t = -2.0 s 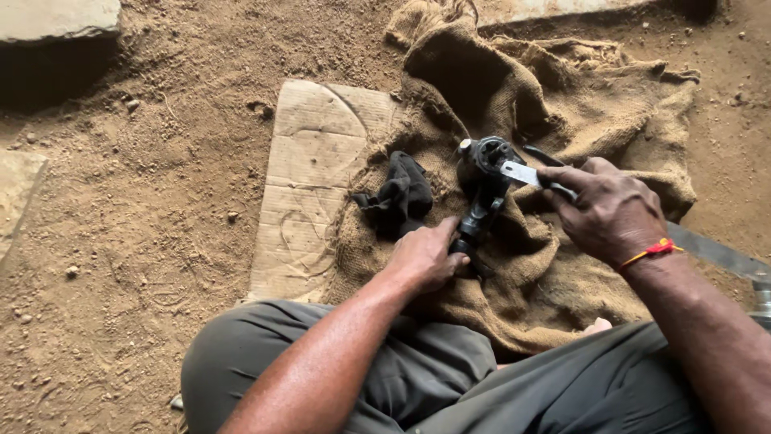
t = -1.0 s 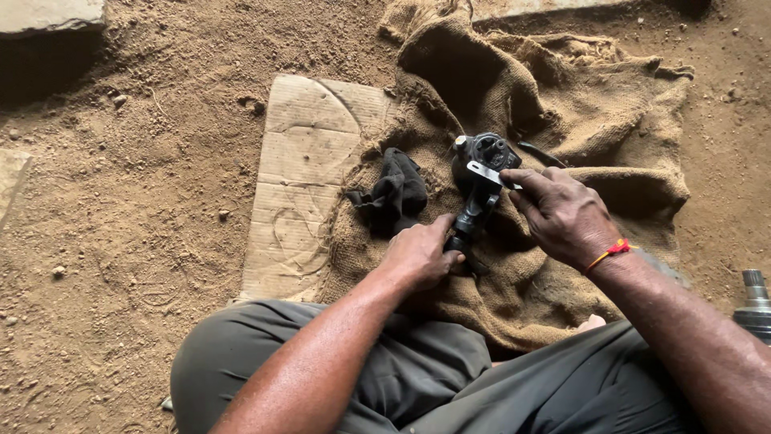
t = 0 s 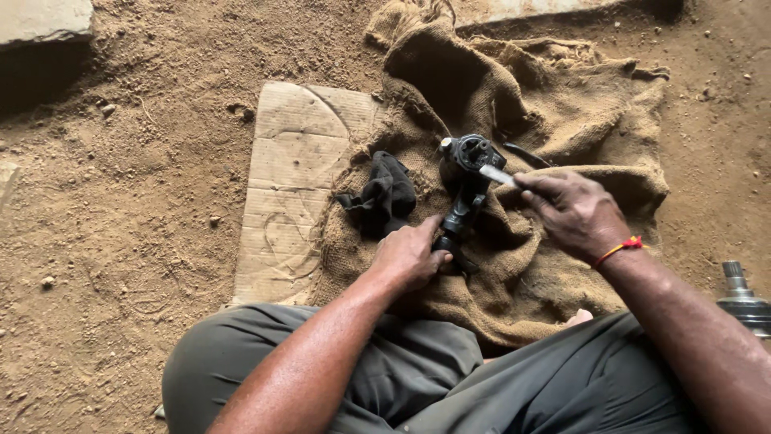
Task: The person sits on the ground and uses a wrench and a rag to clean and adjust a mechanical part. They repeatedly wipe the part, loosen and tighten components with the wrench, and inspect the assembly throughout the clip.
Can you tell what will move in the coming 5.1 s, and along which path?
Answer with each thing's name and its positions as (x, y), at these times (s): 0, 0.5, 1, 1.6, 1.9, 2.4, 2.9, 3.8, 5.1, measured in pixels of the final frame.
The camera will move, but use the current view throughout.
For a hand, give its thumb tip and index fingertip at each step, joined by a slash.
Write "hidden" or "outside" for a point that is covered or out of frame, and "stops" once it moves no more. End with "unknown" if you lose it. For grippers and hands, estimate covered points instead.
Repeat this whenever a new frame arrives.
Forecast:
long flat metal blade: (576, 222) (593, 212) (595, 211) (594, 217) (590, 224) (587, 224) (584, 225) (576, 215) (611, 184)
right hand: (526, 197)/(519, 180) (530, 180)/(529, 159) (527, 179)/(526, 157) (524, 183)/(522, 161) (523, 189)/(523, 164) (522, 186)/(524, 169) (522, 187)/(527, 166) (514, 166)/(523, 163) (513, 150)/(516, 149)

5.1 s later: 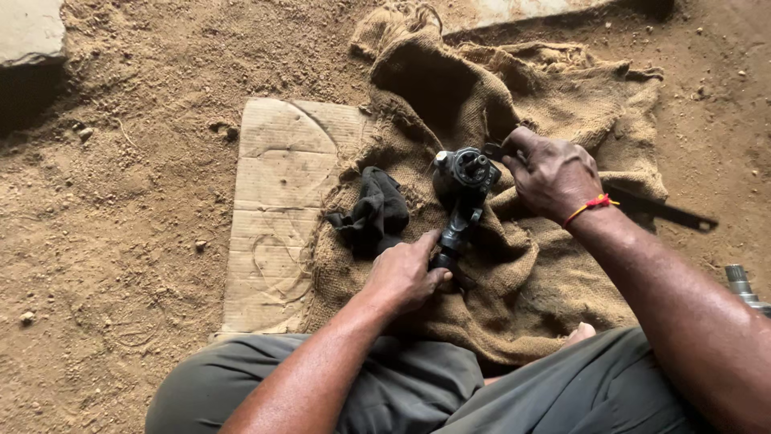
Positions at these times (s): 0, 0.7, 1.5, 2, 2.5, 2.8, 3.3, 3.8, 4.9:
long flat metal blade: (605, 190) (515, 81) (480, 71) (479, 70) (520, 76) (583, 121) (565, 229) (557, 236) (530, 269)
left hand: (450, 275)/(435, 231) (449, 276)/(439, 232) (451, 275)/(439, 229) (454, 277)/(442, 230) (451, 275)/(439, 228) (452, 275)/(439, 229) (450, 276)/(439, 230) (451, 274)/(437, 229) (396, 229)/(392, 188)
right hand: (505, 158)/(508, 156) (469, 137)/(457, 134) (493, 132)/(456, 140) (483, 135)/(443, 146) (501, 133)/(480, 131) (501, 146)/(504, 148) (511, 169)/(515, 166) (508, 174)/(515, 175) (466, 233)/(457, 203)

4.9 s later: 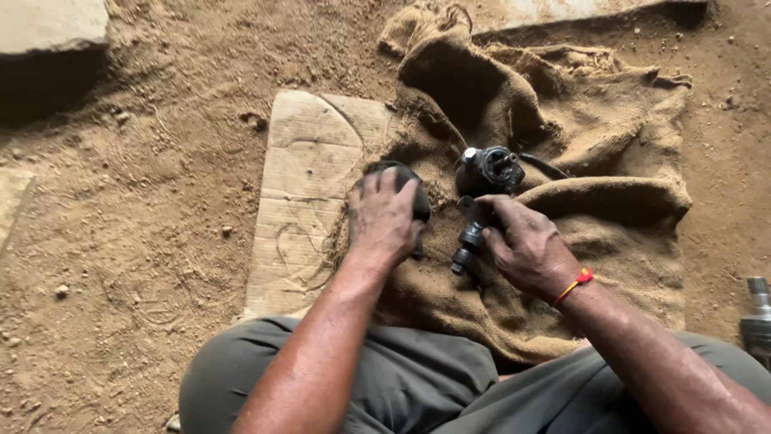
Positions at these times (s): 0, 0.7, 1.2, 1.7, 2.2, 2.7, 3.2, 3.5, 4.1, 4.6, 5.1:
black metal mechanical assembly: (484, 195) (484, 195) (484, 195) (484, 193) (490, 194) (495, 199) (496, 198) (488, 201) (486, 183) (489, 186) (510, 182)
long flat metal blade: (549, 265) (538, 266) (564, 235) (593, 249) (571, 249) (556, 245) (562, 191) (528, 203) (484, 206) (600, 71) (605, 72)
dark rag: (405, 198) (462, 223) (413, 212) (457, 234) (464, 233) (466, 237) (464, 237) (465, 239) (460, 234) (465, 240) (466, 238)
left hand: (415, 225)/(413, 184) (461, 219)/(459, 203) (410, 197)/(404, 190) (462, 285)/(446, 240) (471, 276)/(455, 233) (472, 275)/(452, 247) (472, 277)/(450, 250) (473, 279)/(453, 248) (466, 273)/(450, 242) (477, 274)/(450, 250) (481, 272)/(454, 254)
right hand: (487, 229)/(478, 199) (470, 236)/(473, 225) (503, 197)/(501, 177) (513, 212)/(517, 193) (510, 209)/(511, 194) (505, 199)/(508, 188) (555, 162)/(541, 171) (528, 175)/(510, 179) (483, 220)/(481, 204) (569, 68)/(585, 55) (549, 107)/(557, 98)

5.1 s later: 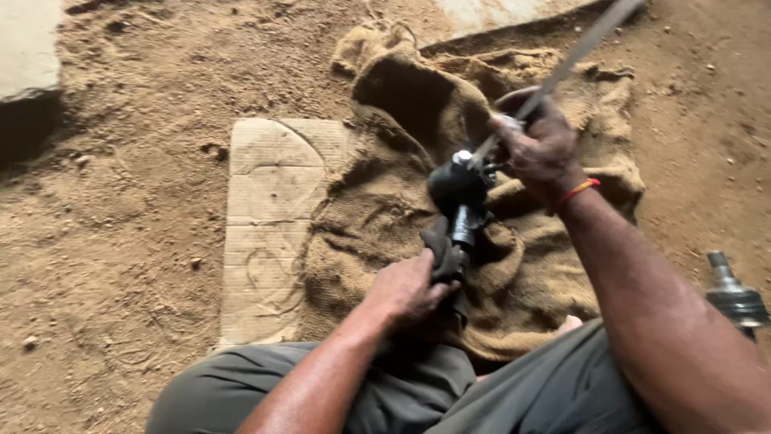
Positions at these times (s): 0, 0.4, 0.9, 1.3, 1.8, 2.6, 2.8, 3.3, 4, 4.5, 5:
black metal mechanical assembly: (463, 201) (465, 202) (457, 204) (453, 205) (457, 207) (455, 206) (457, 205) (455, 207) (463, 177) (381, 223) (375, 221)
long flat metal blade: (555, 77) (596, 74) (558, 79) (537, 103) (547, 91) (498, 110) (523, 132) (540, 159) (510, 135) (480, 158) (445, 214)
dark rag: (441, 251) (444, 252) (442, 254) (442, 253) (433, 248) (434, 249) (434, 247) (424, 232) (434, 205) (359, 246) (361, 241)
left hand: (457, 286)/(430, 268) (454, 290)/(428, 270) (452, 290)/(427, 270) (452, 289)/(428, 268) (437, 282)/(420, 257) (437, 279)/(422, 255) (429, 276)/(416, 253) (432, 253)/(419, 242) (430, 235)/(421, 218) (350, 269)/(343, 240) (336, 258)/(340, 247)
right hand: (506, 115)/(513, 105) (523, 106)/(524, 97) (486, 126)/(482, 119) (463, 141)/(461, 135) (515, 108)/(504, 108) (470, 110)/(471, 120) (511, 131)/(498, 137) (518, 146)/(523, 167) (493, 126)/(506, 143) (466, 151)/(461, 179) (422, 203)/(448, 198)

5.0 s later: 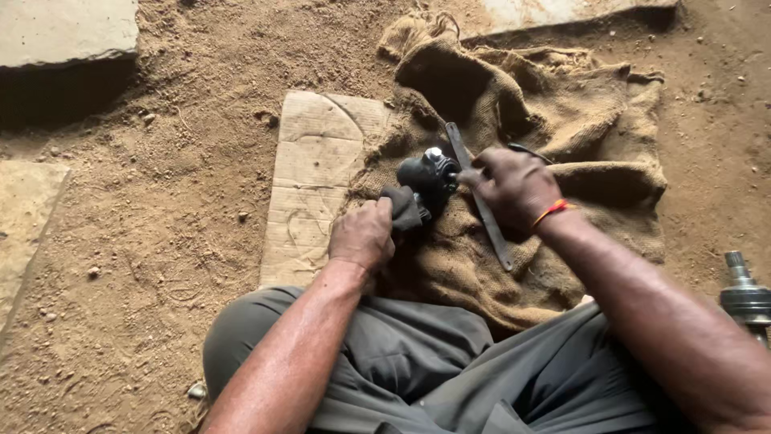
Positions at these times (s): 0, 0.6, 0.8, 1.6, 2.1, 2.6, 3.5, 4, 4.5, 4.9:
black metal mechanical assembly: (424, 187) (426, 189) (427, 184) (434, 175) (428, 171) (430, 173) stops
dark rag: (402, 211) (404, 213) (391, 210) (380, 173) (380, 166) (380, 168) (385, 163) stops
left hand: (379, 224)/(383, 215) (381, 226)/(385, 214) (392, 240)/(371, 211) (405, 190)/(379, 165) (402, 182)/(383, 151) (405, 182)/(383, 150) (405, 176)/(384, 146) (395, 178)/(386, 155) (390, 179)/(384, 153) (398, 180)/(381, 154)
right hand: (464, 177)/(486, 176) (460, 174)/(477, 194) (461, 171)/(474, 182) (471, 181)/(485, 186) (476, 166)/(473, 199) (471, 181)/(490, 187) (478, 171)/(486, 183) (471, 179)/(489, 177) (480, 175)/(501, 189) (480, 172)/(498, 183)

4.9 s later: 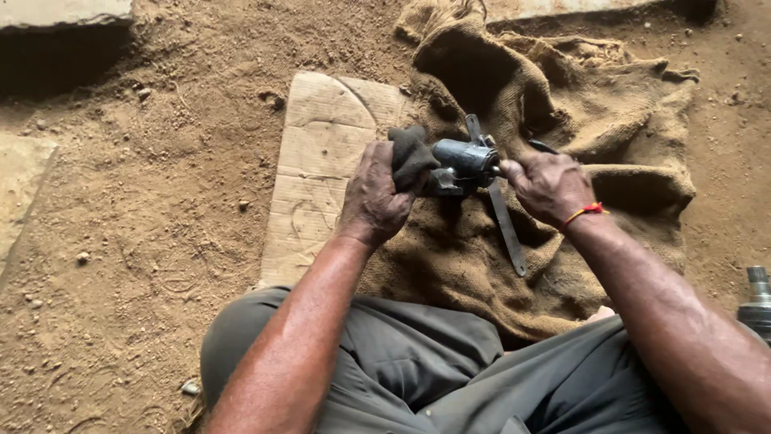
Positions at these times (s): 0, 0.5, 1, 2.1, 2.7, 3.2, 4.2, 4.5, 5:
right hand: (504, 167)/(522, 179) (476, 190)/(466, 172) (490, 199)/(492, 201) (528, 167)/(524, 158) (495, 180)/(517, 174) (498, 172)/(521, 175) (505, 159)/(508, 192) (498, 177)/(507, 187) (496, 182)/(504, 182)

